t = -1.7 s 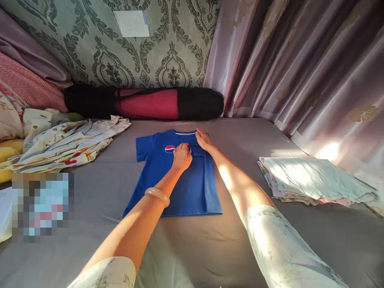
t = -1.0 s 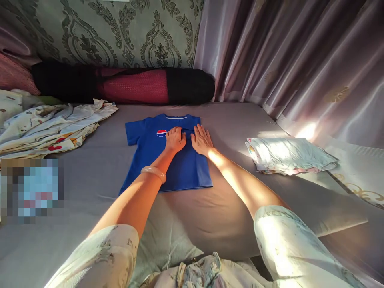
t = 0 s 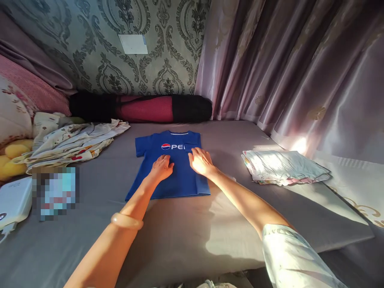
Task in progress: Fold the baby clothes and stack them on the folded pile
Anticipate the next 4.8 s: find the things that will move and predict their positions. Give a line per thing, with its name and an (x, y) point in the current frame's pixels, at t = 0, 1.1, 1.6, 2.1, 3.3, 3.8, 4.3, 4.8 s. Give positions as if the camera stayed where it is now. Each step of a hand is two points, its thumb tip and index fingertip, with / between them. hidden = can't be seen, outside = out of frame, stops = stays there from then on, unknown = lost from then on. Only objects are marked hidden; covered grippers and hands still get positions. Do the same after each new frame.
blue Pepsi baby T-shirt: (172, 163) (172, 167) (176, 161) (173, 162) (183, 164) (183, 166) stops
left hand: (171, 164)/(171, 158) (135, 170)/(137, 169) (141, 171)/(139, 171) (141, 170)/(140, 169) (155, 174)/(160, 171) (157, 174)/(163, 167) (168, 173)/(163, 164) (170, 170)/(162, 162)
right hand: (190, 154)/(190, 152) (171, 135)/(171, 133) (131, 145)/(138, 141) unknown

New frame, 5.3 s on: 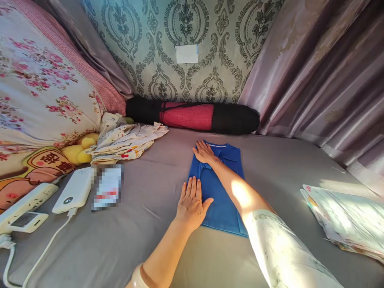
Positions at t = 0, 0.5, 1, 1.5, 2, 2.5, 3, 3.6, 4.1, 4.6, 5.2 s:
left hand: (211, 197)/(200, 180) (181, 171)/(187, 168) (161, 168)/(174, 166) (165, 168)/(176, 168) (161, 168)/(173, 169) (164, 169)/(175, 170) (179, 171)/(178, 171) (199, 151)/(203, 149) (199, 149)/(204, 146) (200, 145)/(201, 146) unknown
right hand: (193, 148)/(196, 143) (199, 144)/(201, 140) (199, 152)/(205, 147) (184, 166)/(193, 158) (176, 188)/(185, 173) (174, 207)/(181, 187) unknown

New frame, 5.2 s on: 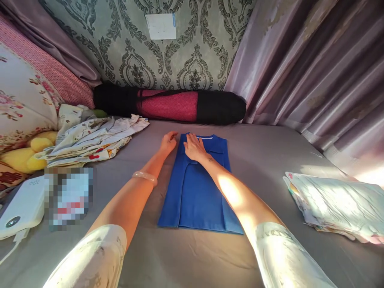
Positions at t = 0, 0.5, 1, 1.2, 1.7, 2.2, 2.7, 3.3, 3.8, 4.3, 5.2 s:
right hand: (185, 143)/(187, 135) (179, 146)/(182, 139) (210, 142)/(213, 134) (209, 150)/(214, 143) (211, 152)/(214, 143) (207, 167)/(209, 156) (222, 198)/(224, 180) (216, 211)/(221, 189) (200, 234)/(199, 222) (238, 221)/(222, 204) (235, 201)/(228, 193)

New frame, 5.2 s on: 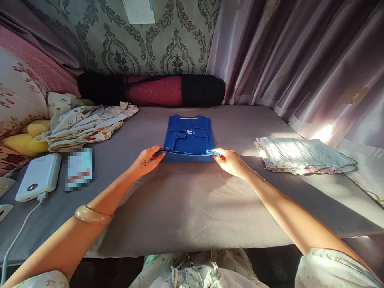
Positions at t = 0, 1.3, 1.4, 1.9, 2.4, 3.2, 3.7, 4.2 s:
left hand: (166, 154)/(163, 158) (180, 158)/(183, 147) (183, 160)/(185, 149) (181, 161)/(184, 150) (179, 158)/(179, 147) (182, 159)/(183, 160) (165, 156)/(174, 153) (158, 155)/(171, 152)
right hand: (214, 157)/(210, 154) (194, 161)/(189, 150) (191, 164)/(186, 153) (190, 164)/(184, 155) (200, 157)/(197, 147) (186, 165)/(183, 154) (212, 155)/(201, 150) (219, 155)/(204, 150)

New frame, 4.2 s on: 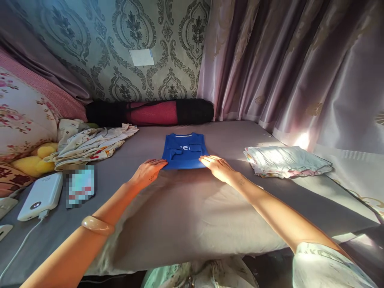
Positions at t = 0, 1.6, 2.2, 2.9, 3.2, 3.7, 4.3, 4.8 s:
left hand: (156, 168)/(168, 165) (166, 149)/(167, 148) (167, 148)/(166, 150) (181, 151)/(179, 145) (183, 156)/(181, 149) (183, 152)/(178, 147) (180, 152)/(174, 147) (172, 154)/(170, 149)

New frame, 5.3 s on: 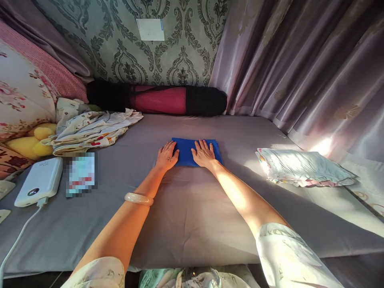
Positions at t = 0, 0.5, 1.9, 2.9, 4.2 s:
left hand: (177, 150)/(177, 142) (169, 145)/(172, 139) (180, 147)/(179, 142) (191, 159)/(186, 148) (183, 146)/(179, 143)
right hand: (193, 149)/(196, 142) (178, 149)/(181, 141) (186, 147)/(187, 138) (203, 147)/(207, 141) (209, 144)/(206, 141)

